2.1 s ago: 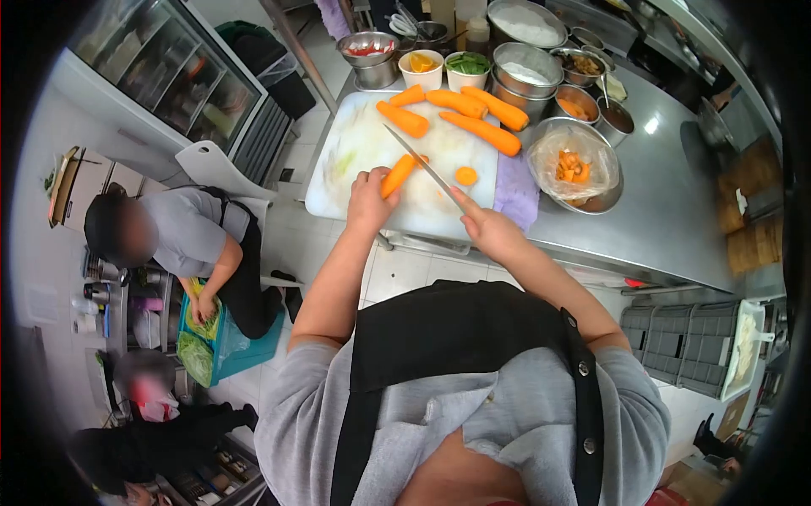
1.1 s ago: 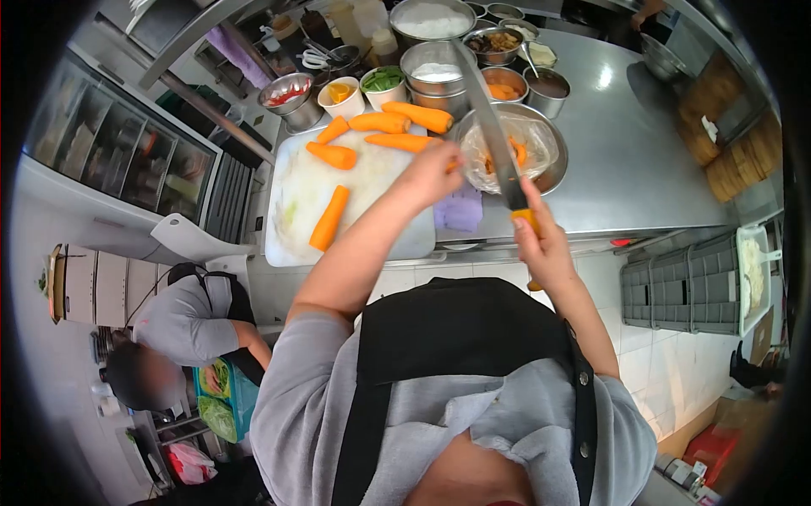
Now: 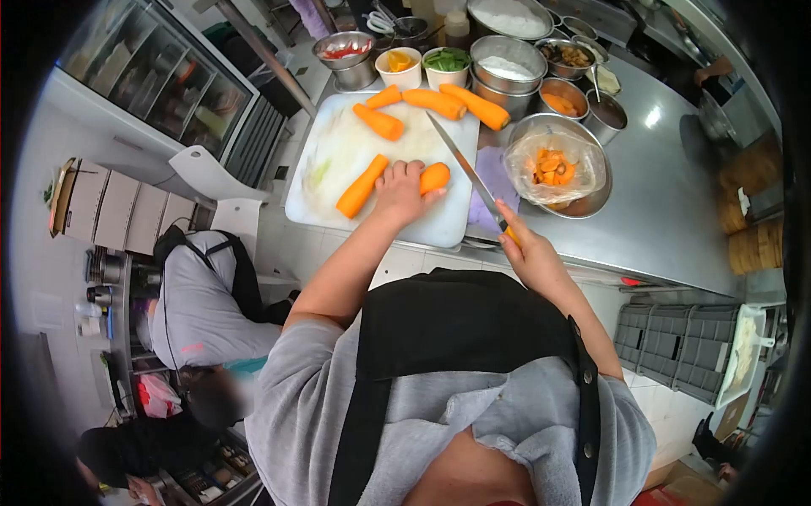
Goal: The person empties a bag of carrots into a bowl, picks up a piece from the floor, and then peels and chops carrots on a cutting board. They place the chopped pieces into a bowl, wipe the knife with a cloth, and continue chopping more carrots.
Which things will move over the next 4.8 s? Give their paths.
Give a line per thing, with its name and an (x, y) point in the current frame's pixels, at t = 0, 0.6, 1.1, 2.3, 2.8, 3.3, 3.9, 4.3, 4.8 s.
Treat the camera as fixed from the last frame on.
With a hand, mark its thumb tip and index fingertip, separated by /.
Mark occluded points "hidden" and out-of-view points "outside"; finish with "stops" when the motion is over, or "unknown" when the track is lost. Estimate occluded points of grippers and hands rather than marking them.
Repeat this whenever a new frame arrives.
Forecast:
long knife with yellow handle: (480, 187) (472, 202) (461, 184) (453, 205) (453, 192) (507, 179) (580, 181) (574, 184) (514, 184)
peeled carrot: (419, 183) (421, 179) (423, 175) (419, 208) (351, 152) (353, 159) stops
peeled carrot: (433, 102) (433, 102) (433, 102) (433, 102) (433, 102) (433, 102) (433, 102) (437, 103) (449, 142)
left hand: (438, 194)/(419, 169) (444, 178)/(419, 172) (440, 180)/(424, 163) (408, 229)/(403, 205) (355, 170)/(339, 152) (445, 182)/(444, 150) (547, 171)/(561, 161) (433, 105)/(439, 86) (451, 161)/(445, 130)
right hand: (502, 240)/(501, 202) (503, 259)/(496, 222) (474, 218)/(471, 185) (480, 262)/(475, 226) (475, 242)/(474, 208) (518, 244)/(526, 204) (574, 263)/(593, 221) (570, 281)/(588, 241) (529, 266)/(541, 223)

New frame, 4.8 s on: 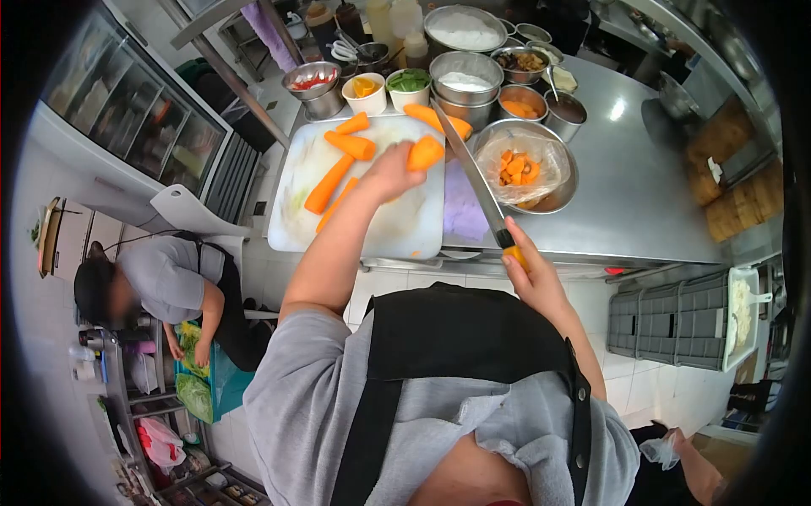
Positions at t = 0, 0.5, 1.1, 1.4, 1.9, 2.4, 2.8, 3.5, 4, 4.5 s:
long knife with yellow handle: (480, 187) (457, 210) (445, 200) (446, 201) (447, 202) (444, 200) (437, 194) (463, 176) (560, 179) (552, 191)
peeled carrot: (417, 158) (413, 193) (415, 194) (415, 193) (415, 190) (416, 189) (418, 190) (413, 189) stops
round carrot end slice: hidden hidden hidden hidden hidden hidden hidden (453, 174) (500, 145) hidden
left hand: (421, 175)/(412, 148) (425, 206)/(409, 184) (422, 208)/(410, 185) (423, 209)/(409, 187) (425, 204)/(407, 184) (424, 206)/(407, 185) (424, 207)/(409, 185) (439, 195)/(436, 155) (497, 161)/(505, 129) (420, 175)/(414, 157)
right hand: (506, 262)/(511, 220) (484, 264)/(479, 228) (474, 253)/(468, 215) (474, 258)/(468, 221) (473, 261)/(469, 225) (472, 258)/(467, 221) (466, 247)/(455, 209) (471, 222)/(477, 183) (553, 260)/(570, 223) (549, 271)/(566, 234)

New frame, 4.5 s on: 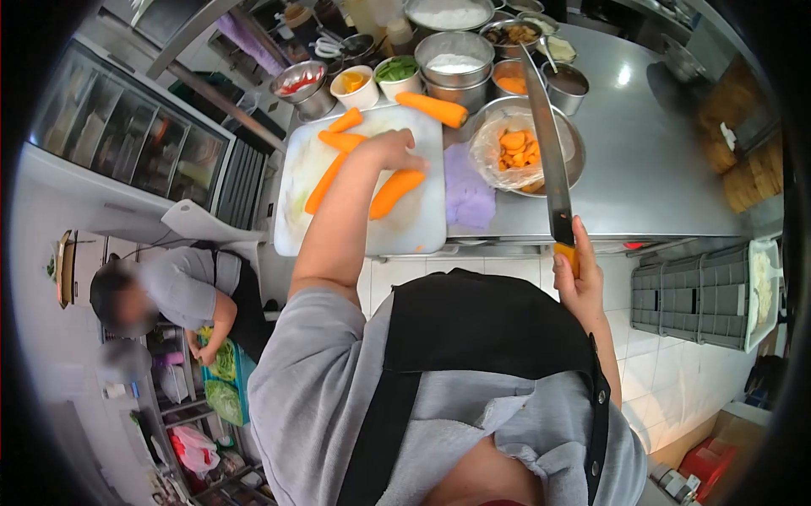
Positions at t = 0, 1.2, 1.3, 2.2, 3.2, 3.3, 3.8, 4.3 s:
long knife with yellow handle: (554, 173) (442, 194) (438, 191) (427, 187) (562, 148) (569, 155) (533, 157) (519, 158)
peeled carrot: (395, 192) (383, 191) (383, 190) (385, 195) (380, 193) (380, 193) (395, 155) (362, 116)
left hand: (416, 166)/(410, 148) (397, 206)/(387, 182) (396, 207)/(385, 182) (396, 204)/(385, 180) (518, 138)/(531, 121) (505, 126)/(511, 106) (402, 172)/(393, 138) (434, 117)/(442, 102)
right hand: (556, 260)/(572, 219) (479, 243)/(470, 206) (470, 235)/(461, 200) (451, 226)/(443, 193) (565, 227)/(582, 182) (571, 234)/(587, 190) (550, 239)/(559, 196) (536, 248)/(548, 201)

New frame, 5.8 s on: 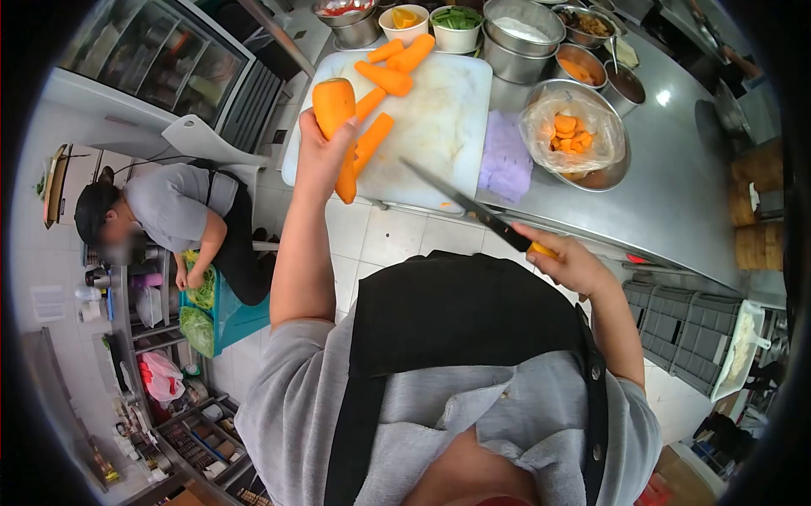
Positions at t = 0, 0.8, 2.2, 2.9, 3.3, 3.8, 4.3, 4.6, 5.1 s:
long knife with yellow handle: (485, 216) (516, 170) (487, 152) (500, 146) (491, 158) (481, 155) (488, 153) (483, 154) (473, 145)
large peeled carrot: (337, 130) (437, 138) (434, 132) (437, 109) (427, 143) (424, 145) (424, 145) (428, 137) (431, 141)
left hand: (353, 119)/(332, 112) (445, 152)/(435, 116) (459, 131)/(430, 130) (448, 124)/(414, 94) (418, 169)/(408, 136) (429, 111)/(410, 127) (437, 91)/(421, 88) (445, 133)/(431, 116) (451, 140)/(443, 123)
right hand: (530, 261)/(517, 224) (534, 237)/(539, 197) (521, 218)/(511, 173) (510, 191)/(516, 155) (510, 215)/(513, 177) (502, 212)/(505, 174) (510, 211)/(510, 172) (512, 210)/(509, 173) (494, 189)/(489, 156)

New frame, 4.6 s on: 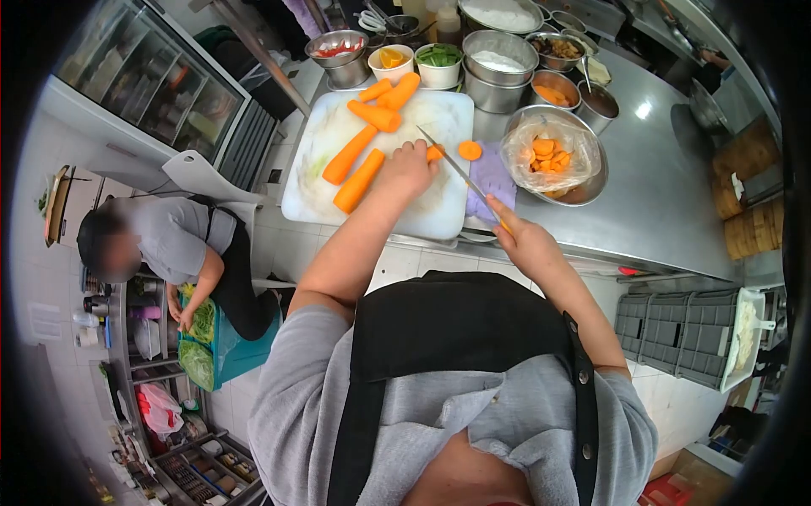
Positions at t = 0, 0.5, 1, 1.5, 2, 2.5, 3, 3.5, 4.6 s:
long knife with yellow handle: (468, 181) (459, 174) (507, 164) (584, 164) (582, 171) (615, 158) (553, 140) (501, 151) (591, 153)
large peeled carrot: (417, 170) (420, 173) (414, 172) (408, 171) (408, 171) (408, 171) (410, 167) (448, 147) (482, 147)
round carrot end slice: (470, 151) (470, 151) (470, 151) (484, 128) hidden hidden hidden hidden hidden
left hand: (432, 165)/(419, 150) (438, 171)/(431, 156) (454, 148)/(457, 122) (490, 137)/(486, 119) (572, 154)/(576, 133) (555, 154)/(562, 145) (419, 195)/(409, 168) (384, 196)/(383, 186) (501, 135)/(484, 131)
right hand: (498, 231)/(493, 197) (480, 214)/(474, 183) (516, 213)/(522, 174) (579, 229)/(595, 190) (578, 227)/(604, 190) (607, 216)/(619, 191) (569, 206)/(566, 181) (531, 213)/(524, 186) (587, 223)/(591, 198)

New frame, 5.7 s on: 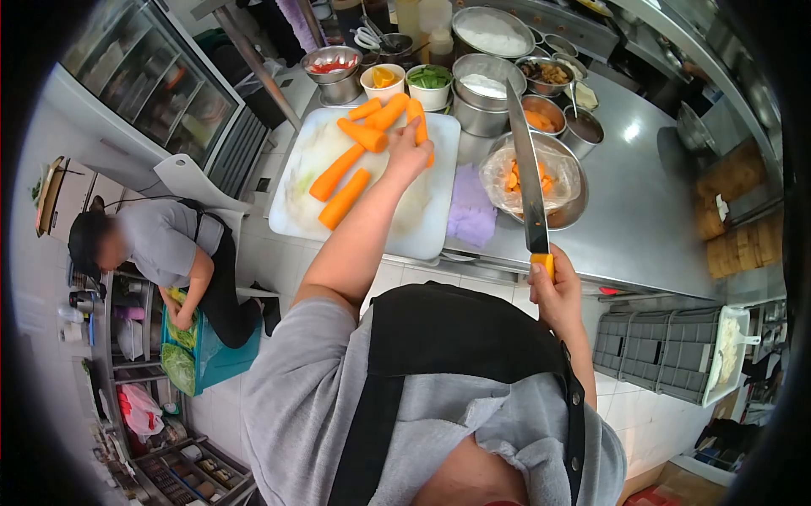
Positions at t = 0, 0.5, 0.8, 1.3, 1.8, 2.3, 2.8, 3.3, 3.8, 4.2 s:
long knife with yellow handle: (531, 196) (513, 179) (528, 182) (535, 175) (538, 178) (526, 174) (462, 180) (462, 192) (509, 193) (478, 183)
peeled carrot: (345, 199) (345, 199) (345, 199) (345, 199) (345, 199) (346, 196) (349, 193) (407, 135) (438, 126) (448, 119)
large peeled carrot: (419, 130) (455, 123) (458, 124) (419, 150) stops
left hand: (431, 144)/(415, 123) (427, 139)/(429, 128) (449, 129)/(457, 117) (428, 116)/(436, 111) (451, 115)/(446, 110) (429, 78)/(429, 76) (352, 214)/(334, 200) (422, 136)/(407, 127) (420, 94)/(404, 98) (350, 195)/(333, 186)
right hand: (532, 268)/(536, 245) (520, 249)/(524, 225) (534, 257)/(540, 234) (539, 246)/(544, 224) (546, 249)/(552, 226) (538, 241)/(541, 219) (489, 240)/(488, 219) (487, 259)/(487, 235) (522, 263)/(523, 239) (498, 253)/(499, 229)

